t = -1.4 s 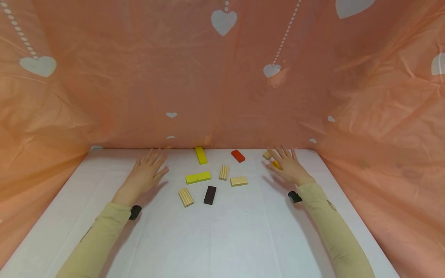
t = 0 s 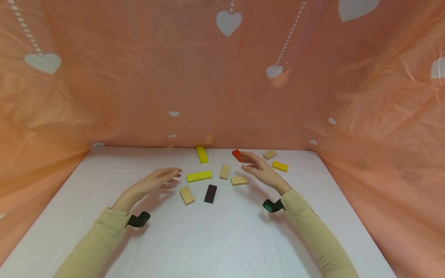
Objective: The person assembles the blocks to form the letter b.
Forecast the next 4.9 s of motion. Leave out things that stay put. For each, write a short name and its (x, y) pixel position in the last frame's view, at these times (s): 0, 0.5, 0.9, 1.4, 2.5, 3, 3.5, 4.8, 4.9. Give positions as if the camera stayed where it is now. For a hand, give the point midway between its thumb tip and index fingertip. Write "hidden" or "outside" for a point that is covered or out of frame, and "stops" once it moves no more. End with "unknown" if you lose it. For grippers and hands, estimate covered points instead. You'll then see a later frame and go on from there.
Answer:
striped wooden block: (187, 195) (187, 195) (187, 195) (187, 195) (187, 195) (187, 196) (190, 200) (203, 223) (203, 224)
left hand: (176, 173) (179, 184) (182, 191) (184, 192) (185, 194) (185, 194) (187, 197) (199, 221) (199, 221)
right hand: (239, 161) (224, 179) (216, 187) (211, 190) (208, 194) (207, 195) (207, 192) (208, 196) (207, 197)

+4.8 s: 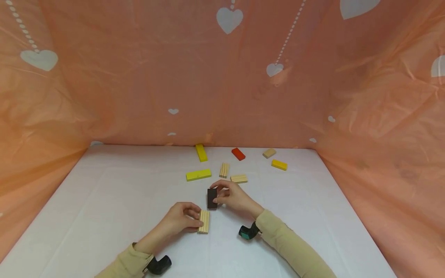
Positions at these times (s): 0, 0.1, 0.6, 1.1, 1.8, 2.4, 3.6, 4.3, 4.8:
right hand: (209, 195) (208, 195) (207, 196) (205, 196) (203, 198) (203, 200) (206, 181) (210, 174) (213, 171)

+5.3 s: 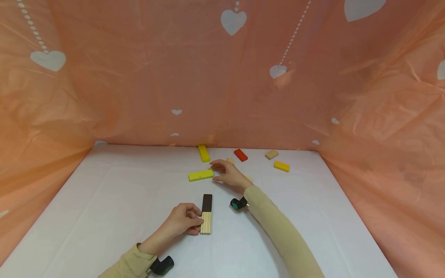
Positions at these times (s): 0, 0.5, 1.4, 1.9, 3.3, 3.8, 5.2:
long yellow block: (201, 175) (201, 175) (202, 178) (204, 174) (209, 178) (209, 181) (208, 183)
right hand: (208, 172) (205, 172) (203, 176) (205, 176) (207, 174) (206, 178) (207, 180)

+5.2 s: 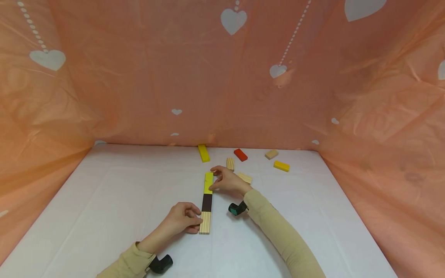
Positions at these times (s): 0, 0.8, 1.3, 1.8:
right hand: (207, 180) (209, 158) (210, 152) (204, 154)

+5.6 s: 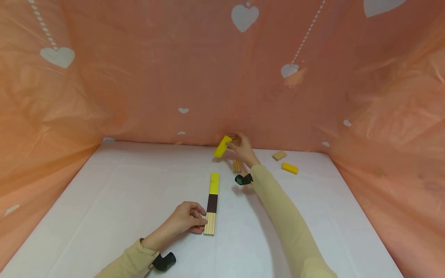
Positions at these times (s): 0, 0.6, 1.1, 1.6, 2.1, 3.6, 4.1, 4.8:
long yellow block: (223, 147) (217, 158) (218, 160) (218, 161) stops
right hand: (225, 139) (217, 148) (216, 151) (216, 152) (215, 153) (214, 157) (215, 155) (229, 151)

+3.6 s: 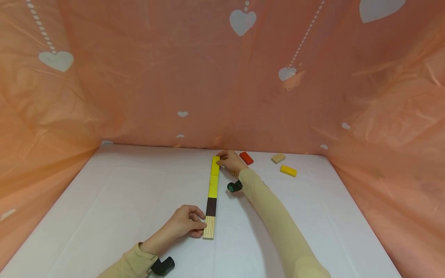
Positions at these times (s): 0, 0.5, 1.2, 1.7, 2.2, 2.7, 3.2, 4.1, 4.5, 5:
pale wooden block: hidden hidden (249, 183) (249, 183) (249, 183) (250, 183) (249, 183) (247, 183) (238, 190) (231, 194)
right hand: (213, 160) (213, 158) (227, 153) (242, 163) (247, 178) (246, 183) (246, 184) (243, 184) (235, 191) (228, 195)

